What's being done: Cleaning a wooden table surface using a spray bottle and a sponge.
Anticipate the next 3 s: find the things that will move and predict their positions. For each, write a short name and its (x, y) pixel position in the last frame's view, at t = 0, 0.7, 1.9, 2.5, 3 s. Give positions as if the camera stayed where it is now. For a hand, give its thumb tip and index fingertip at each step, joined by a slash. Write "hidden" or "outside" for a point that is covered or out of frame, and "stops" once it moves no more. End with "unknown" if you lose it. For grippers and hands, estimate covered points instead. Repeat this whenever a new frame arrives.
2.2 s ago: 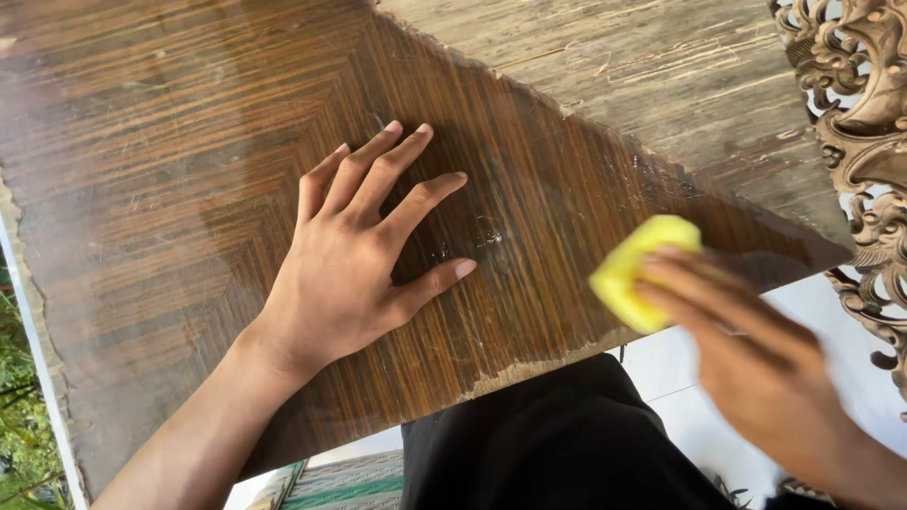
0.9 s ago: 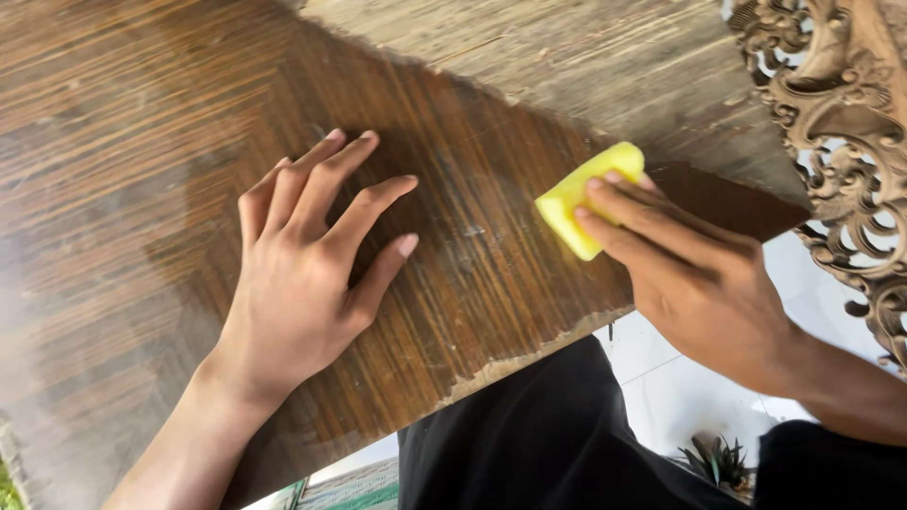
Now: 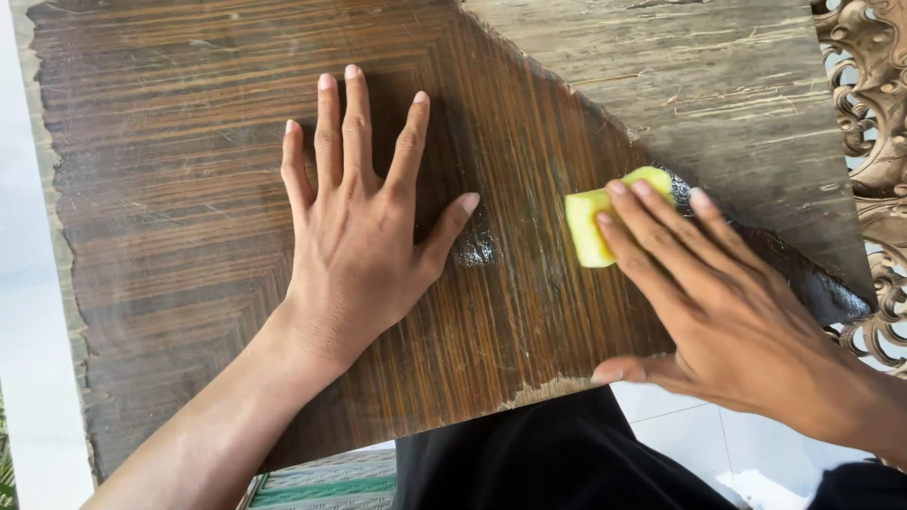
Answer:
yellow sponge: (612, 215) (525, 105) hidden outside hidden
left hand: (469, 201)/(416, 99) (473, 209)/(411, 101) (522, 247)/(484, 243) (541, 291)/(493, 298) (544, 290)/(502, 298)
right hand: (604, 384)/(609, 214) (546, 144)/(537, 121) unknown

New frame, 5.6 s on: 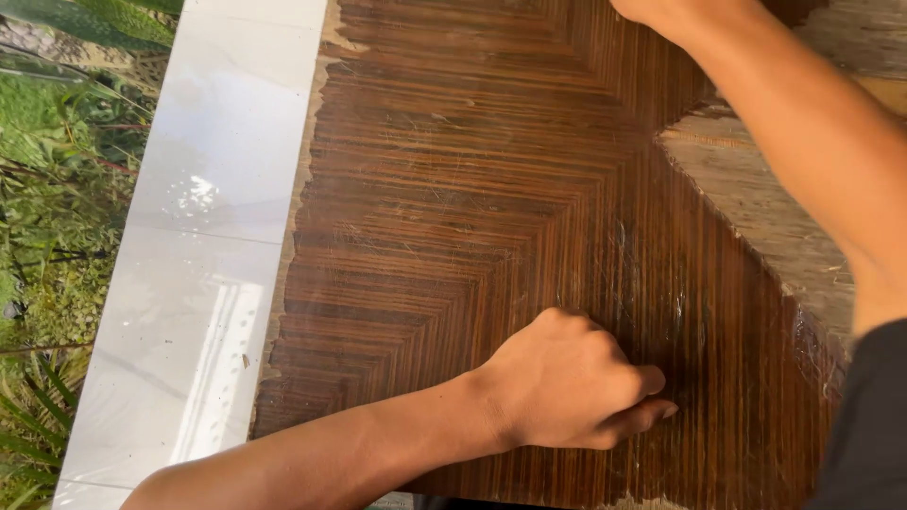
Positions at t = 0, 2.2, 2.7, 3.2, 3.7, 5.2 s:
left hand: (666, 417)/(619, 401) (682, 426)/(649, 417) (681, 428)/(650, 414) (678, 427)/(647, 407) (681, 426)/(644, 406) (659, 395)/(672, 389)

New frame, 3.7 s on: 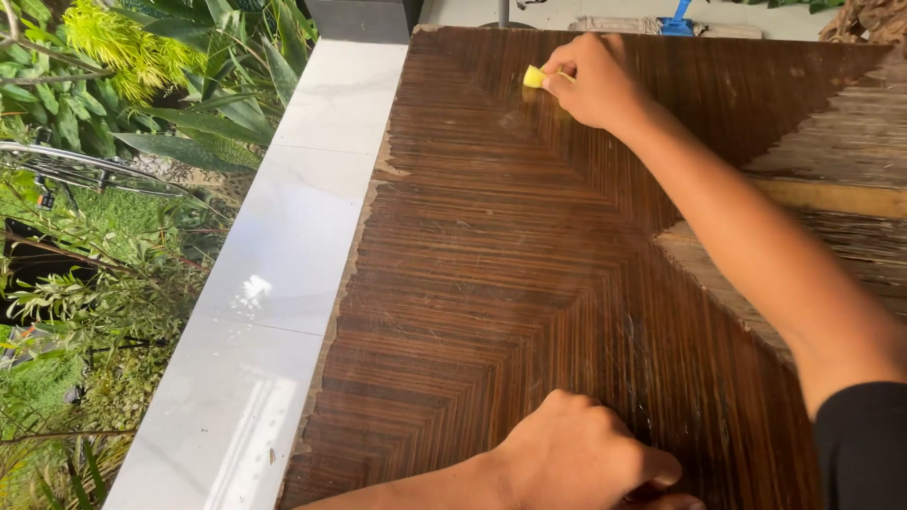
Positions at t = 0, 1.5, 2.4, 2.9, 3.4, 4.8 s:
yellow sponge: (539, 76) (517, 123) (520, 148) (533, 136) (564, 131) (509, 122)
left hand: (685, 507)/(654, 490) (660, 472)/(679, 470) (568, 270)/(540, 253) (554, 212)/(506, 152) (506, 148)/(471, 97) (505, 158)/(472, 104)
right hand: (547, 86)/(543, 76) (506, 128)/(504, 122) (520, 142)/(520, 142) (544, 146)/(544, 146) (570, 129)/(577, 130) (503, 103)/(504, 107)

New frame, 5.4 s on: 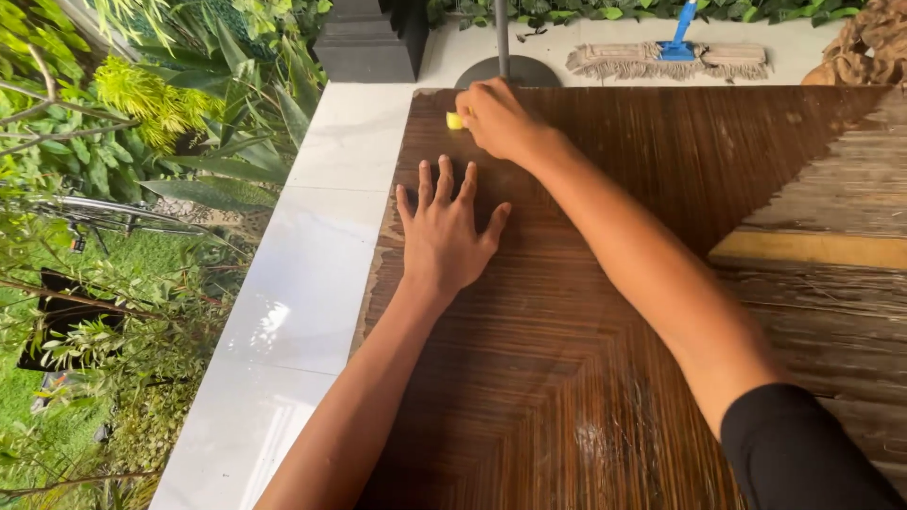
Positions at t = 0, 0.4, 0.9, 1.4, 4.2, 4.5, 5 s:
yellow sponge: (455, 120) (451, 121) (427, 117) (453, 111) (438, 135) (409, 238) (500, 353)
left hand: (508, 209)/(473, 164) (519, 222)/(510, 223) (530, 226)/(521, 219) (530, 227)/(521, 221) (401, 277)/(398, 315) (395, 272)/(386, 311) (402, 264)/(391, 302)
right hand: (471, 128)/(472, 126) (466, 123)/(456, 126) (438, 114)/(431, 108) (455, 119)/(450, 115) (465, 135)/(457, 135) (424, 230)/(406, 232) (484, 117)/(491, 123)

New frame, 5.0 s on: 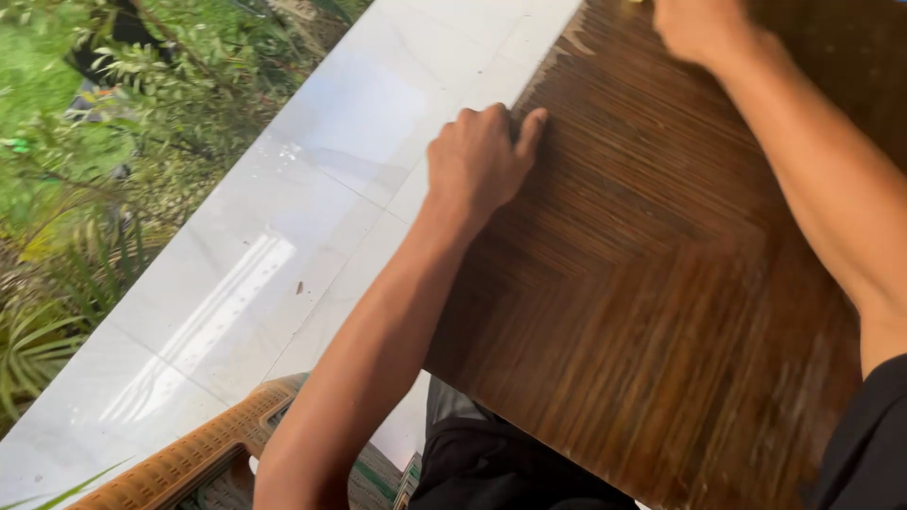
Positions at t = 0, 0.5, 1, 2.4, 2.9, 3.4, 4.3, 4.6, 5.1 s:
yellow sponge: (624, 242) (700, 443) (768, 384) hidden hidden outside outside outside outside
left hand: (549, 115)/(505, 155) (555, 112)/(502, 139) (547, 136)/(500, 160) unknown
right hand: (675, 2)/(676, 14) (701, 460)/(686, 463) (792, 381)/(791, 315) unknown

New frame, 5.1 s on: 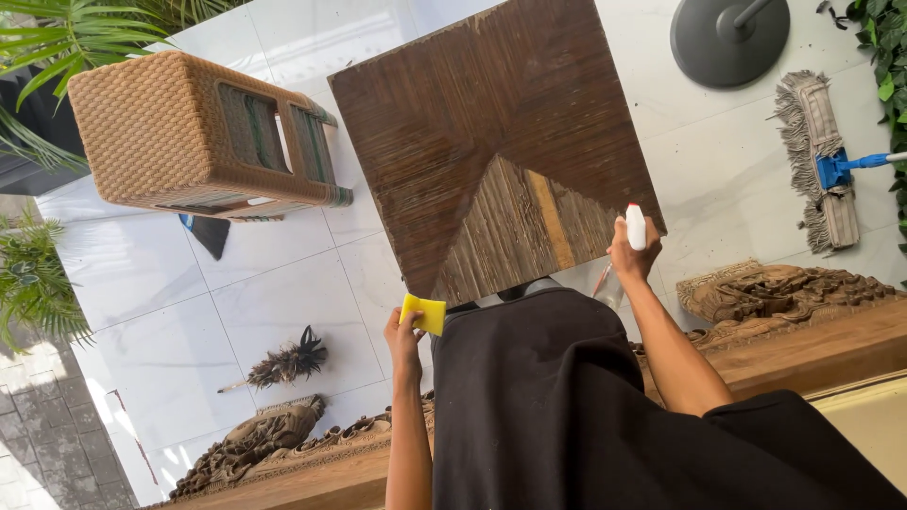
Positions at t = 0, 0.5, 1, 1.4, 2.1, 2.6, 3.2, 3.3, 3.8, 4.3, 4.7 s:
yellow sponge: (422, 315) (412, 332) (412, 342) (412, 338) (415, 335) (414, 339) (382, 323) (360, 321) (363, 333) (378, 338) (380, 339)
clear spray bottle with white nozzle: (621, 258) (595, 222) (507, 222) (544, 198) (594, 223) (546, 217) (694, 341) (720, 397) (675, 465) (646, 465) (637, 476)
left hand: (417, 312)/(416, 314) (406, 330)/(405, 330) (405, 341)/(404, 341) (406, 337)/(405, 337) (409, 333)/(408, 334) (407, 337)/(406, 338) (376, 319)/(378, 317) (354, 318)/(356, 316) (356, 329)/(359, 326) (372, 334)/(375, 335) (375, 335)/(378, 333)
right hand: (621, 217)/(624, 227) (583, 178)/(602, 163) (486, 183)/(488, 178) (525, 157)/(527, 154) (594, 175)/(595, 180) (533, 174)/(541, 173) (727, 318)/(753, 350) (763, 383)/(792, 421) (689, 455)/(717, 478) (651, 449)/(675, 460) (635, 459)/(666, 472)

